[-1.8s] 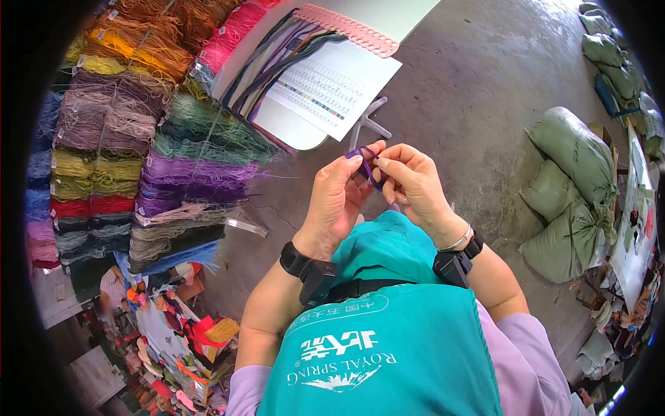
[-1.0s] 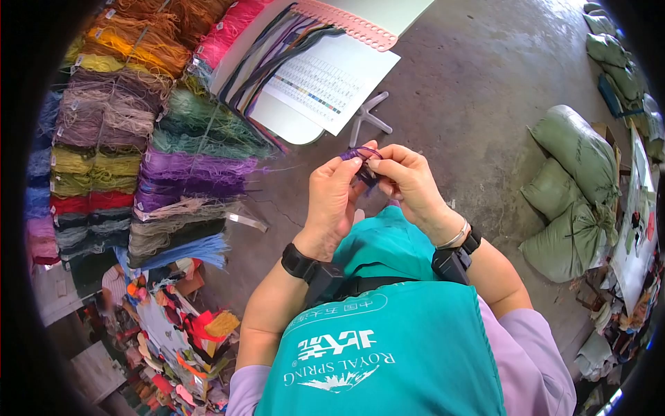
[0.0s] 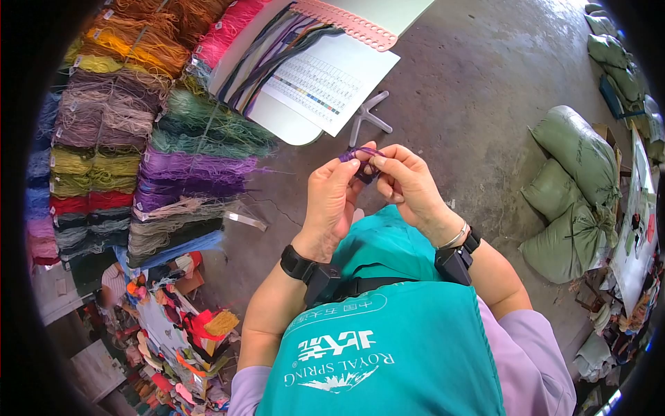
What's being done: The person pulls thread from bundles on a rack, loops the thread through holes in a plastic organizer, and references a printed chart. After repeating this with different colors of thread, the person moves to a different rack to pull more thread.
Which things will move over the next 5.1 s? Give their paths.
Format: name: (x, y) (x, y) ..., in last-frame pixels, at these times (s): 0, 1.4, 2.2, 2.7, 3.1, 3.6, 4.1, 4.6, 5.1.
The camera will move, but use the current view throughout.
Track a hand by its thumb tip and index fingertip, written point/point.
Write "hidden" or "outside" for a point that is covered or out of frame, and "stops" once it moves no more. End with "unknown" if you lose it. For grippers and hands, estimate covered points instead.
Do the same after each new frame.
left hand: (354, 160)/(367, 152) (358, 165)/(366, 145) (359, 166)/(361, 142) (352, 170)/(359, 141) (353, 162)/(355, 141) (354, 163)/(356, 142) (342, 161)/(360, 157) (342, 161)/(367, 150) (346, 164)/(371, 149)
right hand: (380, 157)/(378, 160) (373, 164)/(372, 163) (372, 167)/(373, 165) (372, 165)/(370, 165) (370, 165)/(369, 165) (372, 163)/(370, 166) (380, 157)/(379, 169) (363, 171)/(359, 167) (367, 172)/(360, 167)

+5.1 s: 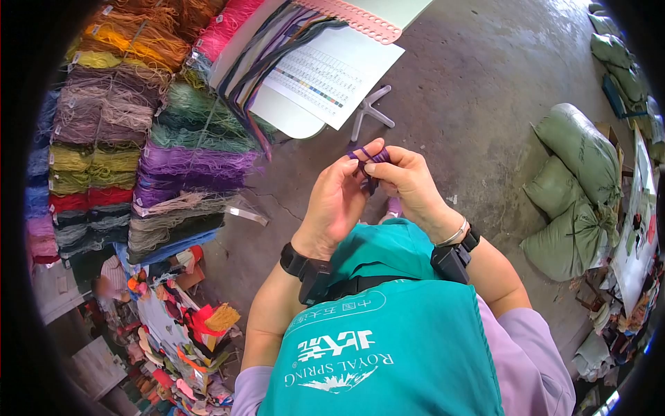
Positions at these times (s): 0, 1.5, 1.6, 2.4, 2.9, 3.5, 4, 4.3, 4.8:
left hand: (350, 157)/(376, 143) (358, 164)/(369, 152) (357, 163)/(368, 151) (338, 162)/(353, 151) (343, 155)/(366, 142) (354, 162)/(368, 148) (358, 164)/(366, 150) (353, 163)/(361, 151) (354, 163)/(358, 149)
right hand: (372, 166)/(364, 161) (376, 163)/(377, 164) (375, 162)/(378, 164) (393, 145)/(388, 150) (372, 160)/(369, 156) (372, 165)/(369, 163) (371, 164)/(370, 164) (373, 161)/(372, 161) (370, 162)/(365, 159)

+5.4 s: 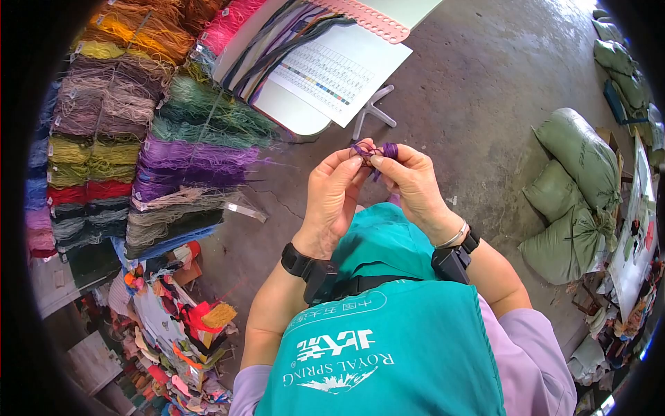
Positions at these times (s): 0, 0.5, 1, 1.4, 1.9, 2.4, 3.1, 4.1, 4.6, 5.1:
bunch of purple thread: (381, 152) (380, 150) (380, 151) (381, 151) (380, 151) (382, 150) (439, 136) (250, 207) (255, 186) (164, 181)
left hand: (357, 157)/(362, 147) (352, 156)/(359, 145) (356, 155)/(360, 146) (355, 154)/(362, 144) (358, 155)/(363, 147) (358, 155)/(365, 145) (212, 198)/(220, 200) (240, 226)/(248, 232) (127, 244)/(130, 249) (102, 195)/(105, 191)
right hand: (377, 156)/(373, 156) (376, 156)/(372, 156) (375, 160)/(370, 155) (376, 160)/(370, 154) (375, 161)/(368, 150) (381, 156)/(378, 156) (500, 116)/(496, 116) (241, 235)/(239, 228) (275, 152)/(272, 158) (159, 187)/(159, 191)

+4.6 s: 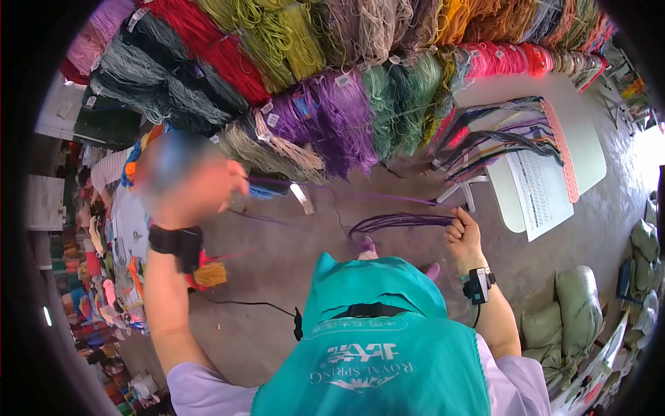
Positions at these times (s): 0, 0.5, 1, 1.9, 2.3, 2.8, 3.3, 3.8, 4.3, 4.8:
bunch of purple thread: (416, 219) (406, 169) (433, 175) (464, 239) (538, 272) (593, 320) (575, 314) (556, 298) (549, 286) (547, 282)
left hand: (242, 180)/(241, 191) (264, 77)/(270, 78) (281, 92)/(280, 92) (303, 90)/(298, 92) (455, 184)/(467, 173) (390, 228)/(387, 218) (555, 318)/(563, 313) (556, 291)/(559, 287) (549, 284)/(553, 280) (548, 282)/(550, 277)
right hand: (459, 209)/(455, 212) (382, 164)/(374, 166) (421, 180)/(402, 180) (484, 249)/(485, 247) (559, 276)/(549, 278) (634, 331)/(631, 320) (575, 322)/(566, 314) (562, 300)/(557, 298) (552, 288)/(548, 288) (546, 289)/(542, 287)

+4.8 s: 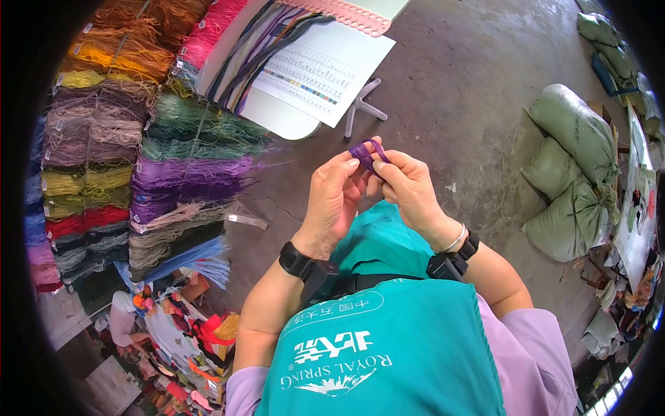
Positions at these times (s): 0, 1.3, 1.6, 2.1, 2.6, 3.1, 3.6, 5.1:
bunch of purple thread: (367, 155) (376, 153) (382, 156) (384, 158) (381, 153) (384, 154) (382, 156) (342, 164)
left hand: (354, 157)/(371, 144) (360, 157)/(372, 152) (364, 157)/(367, 157) (361, 166)/(375, 160) (367, 157)/(373, 148) (361, 154)/(367, 151) (364, 157)/(369, 154) (314, 172)/(319, 171)
right hand: (380, 163)/(368, 165) (385, 162)/(377, 164) (390, 157)/(380, 159) (387, 160)/(377, 162) (384, 160)/(377, 166) (387, 158)/(379, 164) (380, 163)/(376, 164) (341, 164)/(335, 169)

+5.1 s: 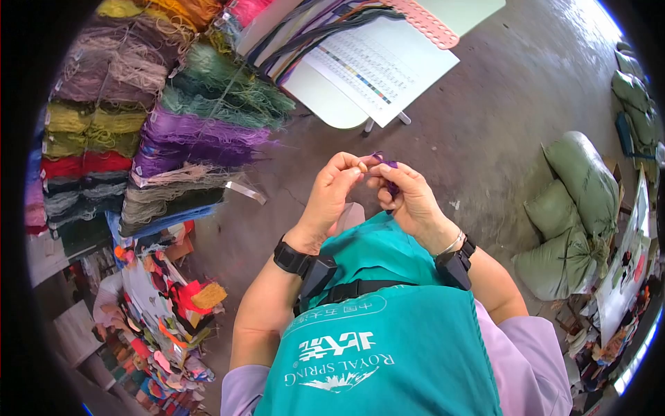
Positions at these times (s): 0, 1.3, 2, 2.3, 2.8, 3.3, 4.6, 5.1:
bunch of purple thread: (388, 167) (477, 143) (497, 31) (500, 28) (473, 9) (419, 11) (420, 12) (400, 18)
pink plastic thread organizer: (418, 18) (418, 18) (418, 18) (418, 18) (418, 18) (418, 18) (393, 11) (393, 12)
left hand: (356, 168)/(362, 168) (128, 133)/(134, 129) (356, 0)/outside (496, 46)/(495, 39) (455, 3)/(460, 8) (414, 11)/(419, 17) (409, 16)/(411, 21) (378, 18)/(386, 26)
right hand: (386, 167)/(378, 170) (522, 122)/(531, 132) (507, 17)/(516, 18) (512, 23)/(510, 21) (465, 16)/outside (429, 10)/(424, 9) (420, 11)/(418, 7) (416, 15)/(416, 12)

